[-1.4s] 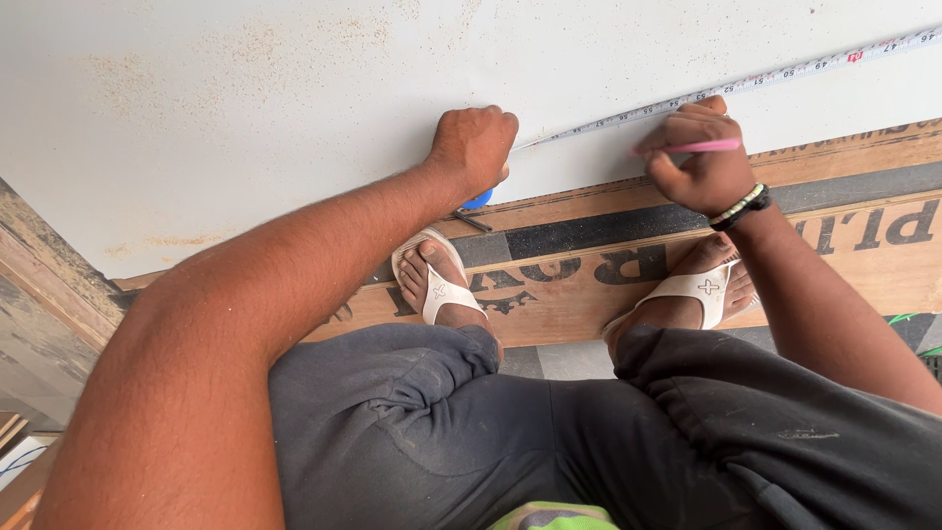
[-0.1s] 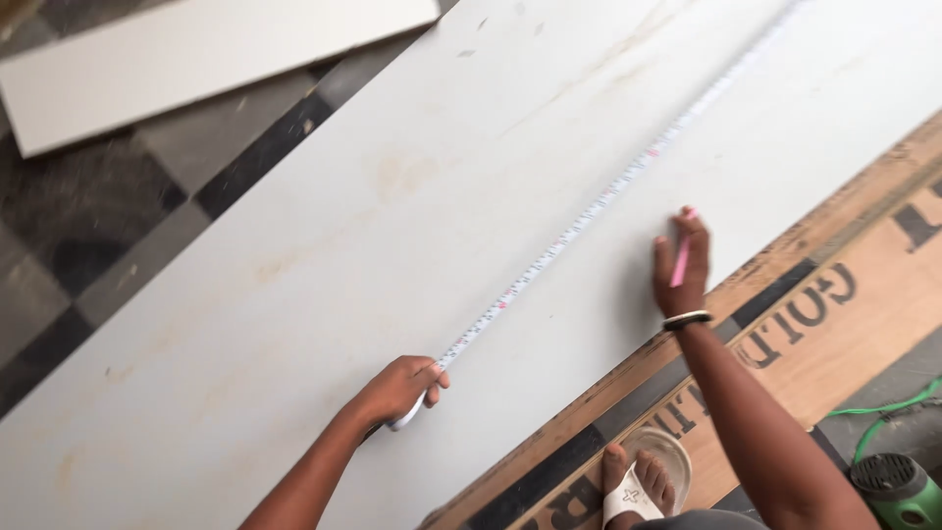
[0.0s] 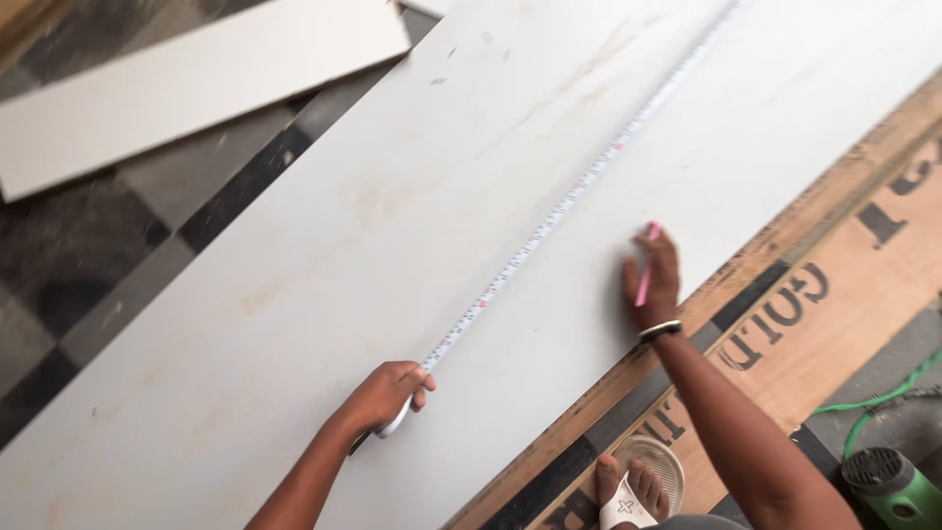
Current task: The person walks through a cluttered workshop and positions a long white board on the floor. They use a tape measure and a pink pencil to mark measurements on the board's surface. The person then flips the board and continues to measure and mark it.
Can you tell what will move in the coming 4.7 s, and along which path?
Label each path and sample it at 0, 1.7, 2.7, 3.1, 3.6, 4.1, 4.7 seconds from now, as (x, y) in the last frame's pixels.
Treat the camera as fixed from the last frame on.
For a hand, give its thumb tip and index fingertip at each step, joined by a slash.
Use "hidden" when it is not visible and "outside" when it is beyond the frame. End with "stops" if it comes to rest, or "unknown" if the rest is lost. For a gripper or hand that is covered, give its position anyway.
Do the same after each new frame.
blue tape measure: (393, 414) (243, 307) (245, 301) (243, 300) (241, 298) (249, 292) (404, 314)
pink pencil: (646, 268) (636, 246) (343, 209) (340, 210) (341, 206) (425, 255) (534, 319)
left hand: (423, 369)/(430, 393) (266, 285)/(255, 286) (265, 276)/(259, 276) (264, 275)/(256, 274) (259, 273)/(255, 273) (268, 267)/(260, 266) (428, 294)/(427, 300)
right hand: (629, 256)/(636, 236) (610, 234)/(613, 223) (328, 216)/(321, 219) (324, 217)/(317, 220) (325, 215)/(319, 219) (423, 275)/(428, 282) (549, 341)/(525, 323)

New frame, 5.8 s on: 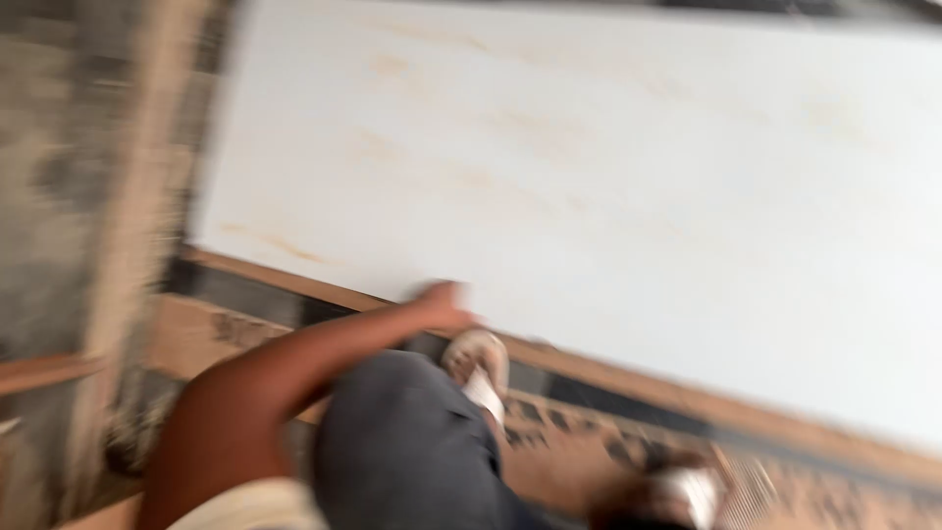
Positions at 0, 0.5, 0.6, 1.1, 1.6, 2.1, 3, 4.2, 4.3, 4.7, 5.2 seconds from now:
blue tape measure: (442, 317) hidden hidden hidden hidden hidden (421, 420) (421, 420) (421, 420) (421, 420) hidden
large long white board: (633, 199) (633, 199) (633, 199) (633, 199) (681, 245) (707, 251) (645, 258) (640, 281) (648, 281) (640, 274) (723, 235)
left hand: (483, 326)/(455, 301) (424, 362)/(411, 368) (424, 362)/(413, 371) (466, 295)/(454, 322) (462, 301)/(461, 321) (465, 308)/(466, 322) (466, 308)/(460, 327) (466, 327)/(460, 342) (466, 329)/(459, 343) (465, 329)/(456, 346) (498, 246)/(469, 243)

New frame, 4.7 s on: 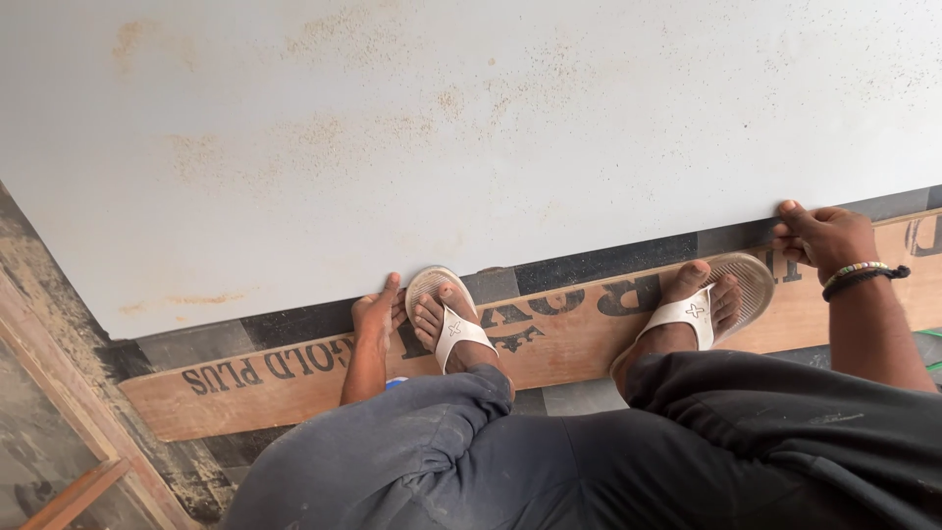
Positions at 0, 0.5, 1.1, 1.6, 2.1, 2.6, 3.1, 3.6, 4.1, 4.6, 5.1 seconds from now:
large long white board: (545, 118) (709, 30) stops
short narrow white plank: hidden hidden outside outside outside outside (503, 14) (509, 37) stops
long printed plywood strip: (743, 299) (743, 299) (743, 299) (743, 299) (743, 299) (743, 299) (743, 299) (743, 299) (743, 299) (923, 323) (923, 326)
left hand: (393, 274)/(398, 291) (361, 179)/(332, 191) outside outside outside outside (462, 211)/(443, 182) (468, 214)/(454, 189) (612, 291)/(596, 247) (747, 355)/(748, 293) (743, 368)/(750, 311)
right hand: (785, 205)/(785, 221) (858, 139)/(870, 138) outside unknown

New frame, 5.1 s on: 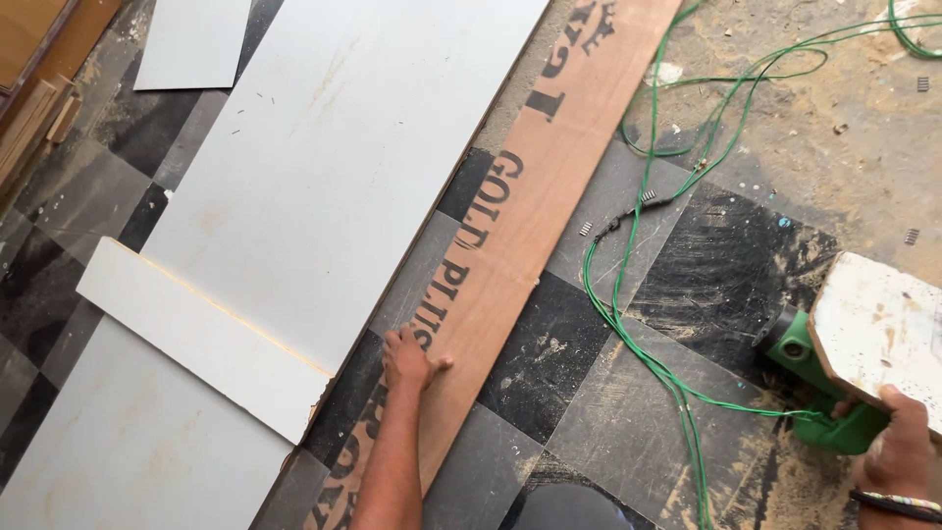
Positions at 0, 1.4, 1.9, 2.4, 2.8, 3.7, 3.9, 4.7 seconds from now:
short narrow white plank: (199, 339) (199, 339) (199, 339) (199, 339) (196, 311) (226, 317) (227, 322) (211, 320)
long printed plywood strip: (508, 236) (617, 181) stops
green circular saw with white base plate: (868, 353) hidden (502, 249) (471, 260) stops
left hand: (453, 361)/(403, 327) (168, 390)/(136, 387) (219, 398)/(184, 400) (201, 397)/(170, 397) (207, 398)/(177, 396) (205, 350)/(188, 352) (208, 347)/(190, 349) (223, 360)/(203, 366)

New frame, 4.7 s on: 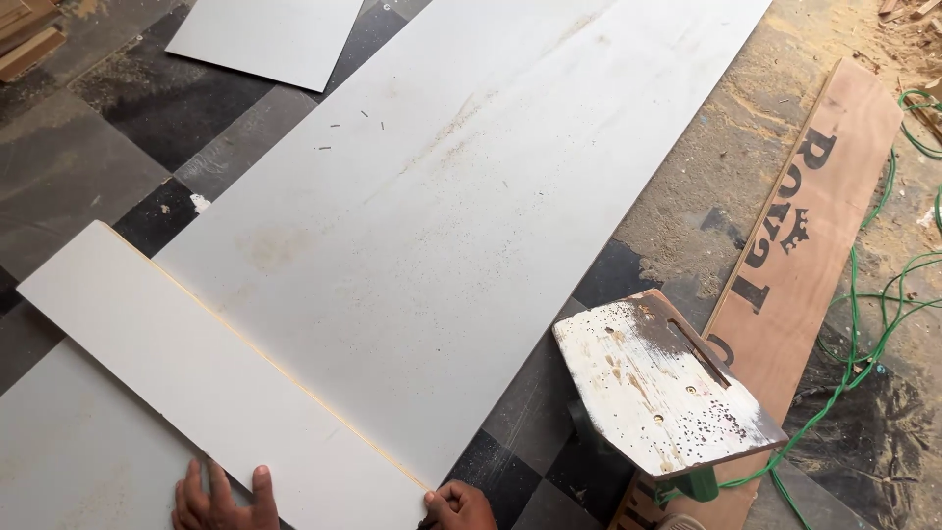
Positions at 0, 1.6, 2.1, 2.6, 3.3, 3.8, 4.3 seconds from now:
short narrow white plank: (213, 390) hidden hidden (231, 366) (247, 385) stops

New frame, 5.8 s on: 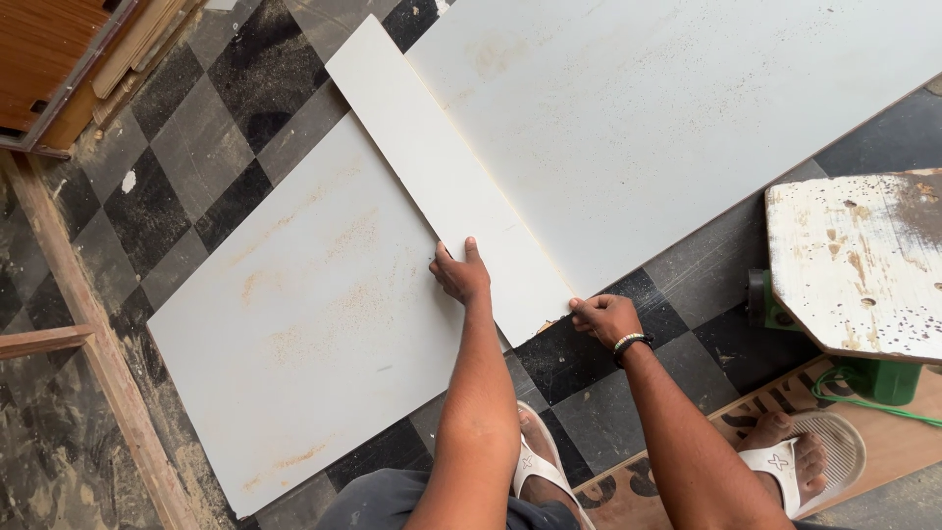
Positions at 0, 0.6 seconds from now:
left hand: (471, 242)/(435, 246) (471, 175)/(416, 190)

